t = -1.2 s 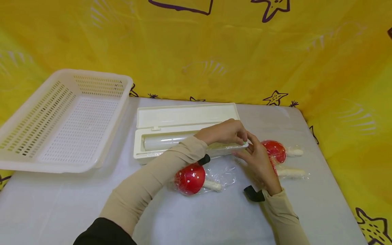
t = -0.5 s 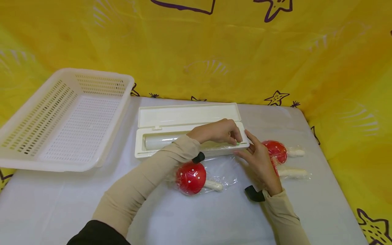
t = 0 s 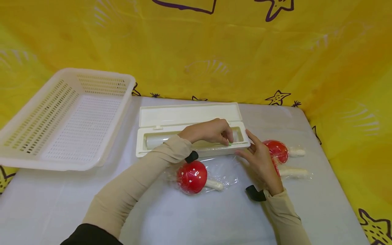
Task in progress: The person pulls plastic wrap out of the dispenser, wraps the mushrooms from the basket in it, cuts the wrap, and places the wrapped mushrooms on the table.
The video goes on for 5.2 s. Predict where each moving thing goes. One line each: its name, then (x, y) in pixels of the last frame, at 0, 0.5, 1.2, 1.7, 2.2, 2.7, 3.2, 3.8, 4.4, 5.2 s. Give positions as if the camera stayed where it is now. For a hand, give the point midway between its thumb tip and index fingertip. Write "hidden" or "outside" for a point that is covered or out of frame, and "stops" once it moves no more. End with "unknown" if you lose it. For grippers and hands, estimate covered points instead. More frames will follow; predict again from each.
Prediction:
green slide cutter: (229, 144) (223, 145) (197, 148) (183, 149) (170, 150) (163, 150) (147, 151) hidden hidden (141, 151)
left hand: (228, 146) (223, 147) (194, 150) (180, 152) (167, 153) (160, 153) (143, 155) (155, 156) (161, 156) (169, 172)
right hand: (240, 141) (240, 141) (239, 140) (239, 140) (239, 141) (240, 141) (239, 141) (236, 146) (232, 159) (229, 165)

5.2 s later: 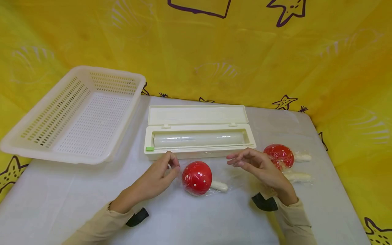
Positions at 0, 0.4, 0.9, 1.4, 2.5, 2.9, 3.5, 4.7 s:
sheet of clear plastic wrap: (212, 178) (209, 178) (207, 178) (207, 178) (202, 177) (202, 176) (206, 180) (210, 181)
left hand: (177, 170) (189, 178) (190, 170) (191, 178) (190, 172) (187, 167) (190, 164) (175, 153)
right hand: (236, 165) (232, 170) (216, 195) (213, 180) (207, 183) (211, 178) (214, 177) (229, 161)

